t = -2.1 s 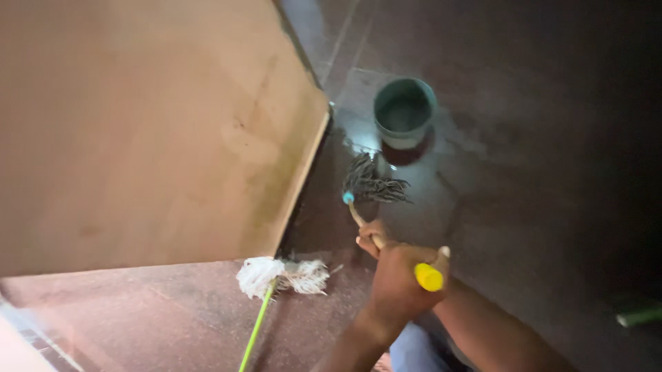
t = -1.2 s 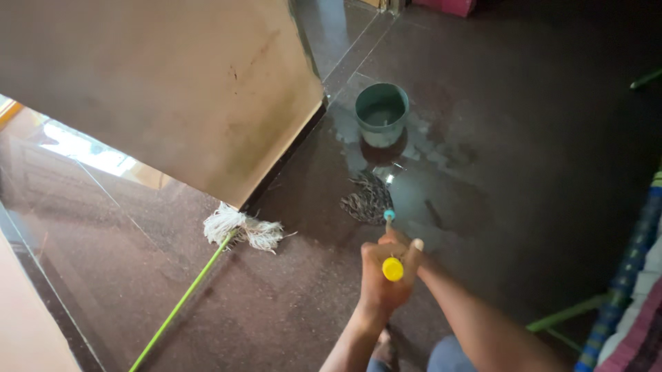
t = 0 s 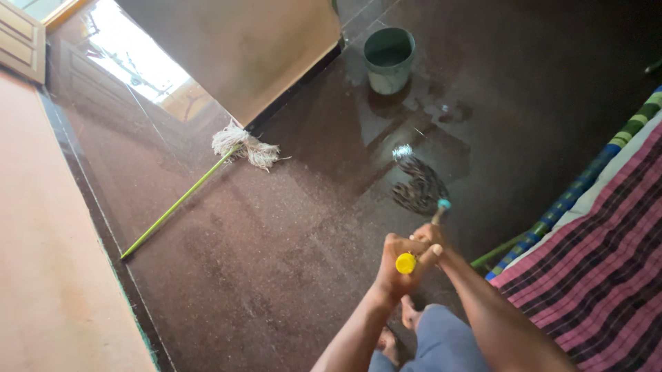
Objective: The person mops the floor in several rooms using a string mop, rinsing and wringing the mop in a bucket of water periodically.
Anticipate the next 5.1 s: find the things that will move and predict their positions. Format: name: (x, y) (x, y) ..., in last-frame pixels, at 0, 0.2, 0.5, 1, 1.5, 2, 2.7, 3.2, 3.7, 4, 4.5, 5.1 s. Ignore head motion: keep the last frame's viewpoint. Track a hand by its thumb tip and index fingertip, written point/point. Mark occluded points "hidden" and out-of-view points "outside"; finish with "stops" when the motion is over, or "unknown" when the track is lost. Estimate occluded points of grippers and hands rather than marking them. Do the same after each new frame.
grey string mop with yellow-capped wooden handle: (437, 218) (464, 238) (474, 252) (431, 288) (295, 345) outside outside outside (279, 365) (363, 302) (469, 279) (412, 310)
left hand: (437, 250)/(416, 266) (454, 267)/(437, 282) (534, 308)/(508, 318) (507, 343)/(491, 357) outside outside outside outside outside (387, 360)/outside (556, 345)/(545, 353) outside
right hand: (407, 234)/(411, 235) (426, 247)/(430, 247) (476, 267)/(464, 264) (428, 294)/(425, 281) (323, 345)/(321, 333) outside outside outside outside/(316, 371) (370, 310)/(382, 311) (477, 286)/(477, 275) (423, 309)/(428, 303)

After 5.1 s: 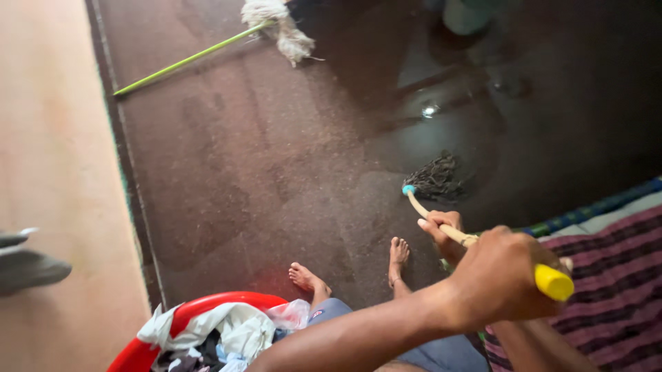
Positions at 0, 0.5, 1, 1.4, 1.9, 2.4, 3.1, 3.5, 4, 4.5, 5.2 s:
grey string mop with yellow-capped wooden handle: (424, 213) (308, 250) (197, 315) (133, 342) (65, 355) (104, 281) (101, 284) (122, 340) (160, 325) (266, 282) (492, 238)
left hand: (569, 282)/(550, 287) (431, 256)/(420, 267) (270, 262)/(269, 267) (172, 307)/(183, 325) (109, 282)/(126, 298) (145, 222)/(156, 237) (87, 244)/(112, 258) (118, 278)/(134, 296) (150, 283)/(166, 312) (318, 307)/(312, 333) (518, 289)/(488, 304)
right hand: (426, 224)/(432, 221) (326, 253)/(340, 249) (227, 303)/(228, 299) (188, 328)/(187, 320) (120, 336)/(121, 337) (159, 272)/(157, 271) (162, 275)/(168, 263) (190, 313)/(197, 303) (220, 294)/(231, 290) (311, 270)/(321, 273) (467, 229)/(471, 238)

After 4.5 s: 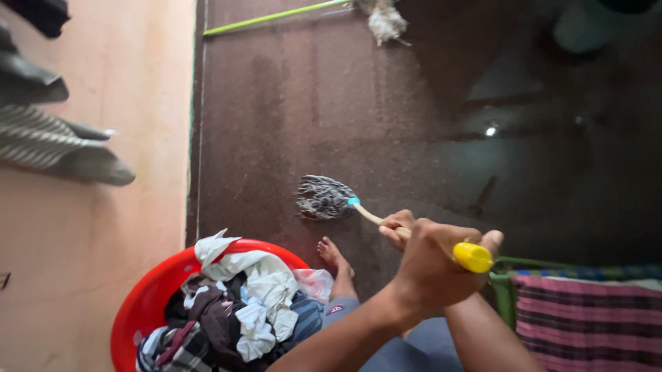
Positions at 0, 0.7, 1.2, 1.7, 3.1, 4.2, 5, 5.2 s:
grey string mop with yellow-capped wooden handle: (375, 220) (626, 242) outside (659, 170) outside outside outside outside
left hand: (499, 235)/(470, 263) outside/(638, 296) outside outside/(634, 187) outside outside outside outside
right hand: (397, 229)/(405, 234) (575, 232)/(574, 243) (621, 223)/(607, 232) (603, 174)/(597, 187) outside outside outside outside

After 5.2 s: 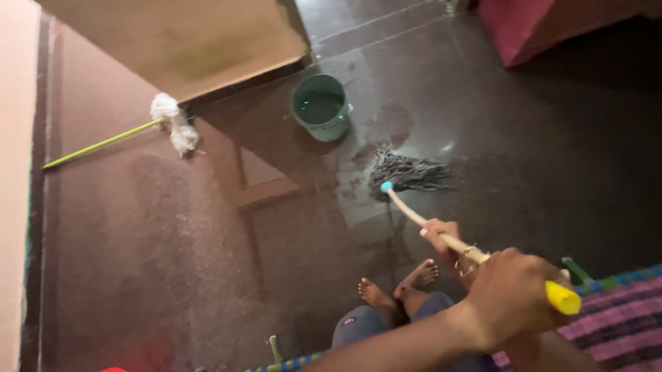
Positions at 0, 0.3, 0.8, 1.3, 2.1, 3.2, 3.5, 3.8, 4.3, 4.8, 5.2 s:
grey string mop with yellow-capped wooden handle: (418, 219) (341, 246) (336, 248) (413, 206) (502, 201) (519, 75) (512, 27) outside (510, 6) (520, 62) (533, 99)
left hand: (571, 308)/(561, 291) (469, 253)/(459, 256) (442, 260)/(417, 282) (495, 230)/(469, 259) (551, 260)/(525, 269) (577, 100)/(553, 116) (567, 43)/(540, 61) (558, 9)/(534, 28) (561, 34)/(537, 49) (620, 89)/(595, 103) (659, 80)/(612, 94)
right hand: (424, 240)/(422, 232) (374, 258)/(372, 251) (353, 258)/(354, 253) (414, 228)/(419, 228) (486, 219)/(473, 225) (505, 100)/(499, 106) (504, 58)/(496, 64) (495, 23)/(494, 30) (497, 38)/(498, 42) (511, 94)/(522, 96) (525, 126)/(530, 132)

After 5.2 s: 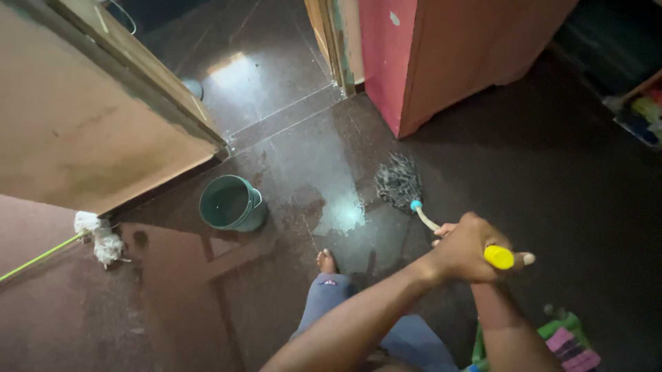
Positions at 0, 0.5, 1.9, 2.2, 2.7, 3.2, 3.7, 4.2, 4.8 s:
grey string mop with yellow-capped wooden handle: (431, 225) (418, 230) (243, 296) (324, 245) (401, 233) (374, 193) (350, 123) (338, 78) (379, 67)
left hand: (523, 261)/(489, 263) (508, 259)/(495, 271) (284, 297)/(290, 320) (387, 265)/(381, 285) (501, 246)/(492, 253) (430, 207)/(412, 223) (411, 134)/(400, 152) (403, 74)/(399, 77) (474, 54)/(465, 66)
right hand: (437, 228)/(442, 235) (419, 234)/(419, 242) (265, 303)/(275, 304) (338, 260)/(342, 255) (408, 243)/(415, 248) (367, 215)/(372, 221) (356, 147)/(357, 152) (352, 97)/(353, 103) (392, 85)/(393, 90)

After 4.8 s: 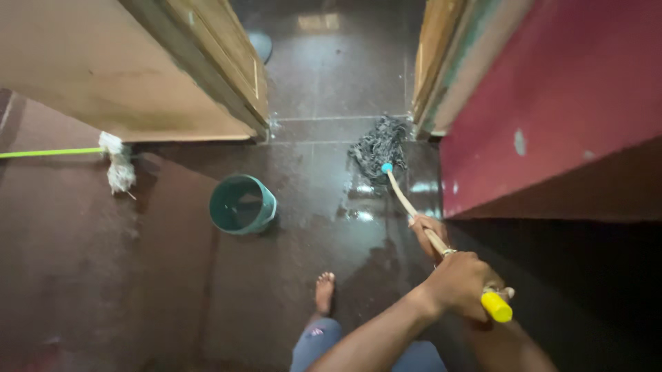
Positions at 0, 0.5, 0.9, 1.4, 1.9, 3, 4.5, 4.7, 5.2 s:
grey string mop with yellow-capped wooden handle: (410, 210) (460, 255) (455, 232) (448, 195) (445, 157) (247, 155) (251, 150) (252, 155) (268, 173)
left hand: (512, 305)/(496, 302) (573, 353)/(535, 353) (524, 300)/(489, 307) (528, 253)/(502, 265) (517, 192)/(495, 203) (304, 153)/(300, 172) (205, 46)/(206, 72) (226, 50)/(223, 76) (255, 86)/(251, 107)
right hand: (420, 224)/(421, 226) (449, 257)/(448, 263) (424, 246)/(424, 253) (429, 218)/(430, 224) (439, 174)/(440, 179) (277, 177)/(279, 174) (264, 144)/(267, 150) (269, 138)/(271, 154) (290, 164)/(294, 168)

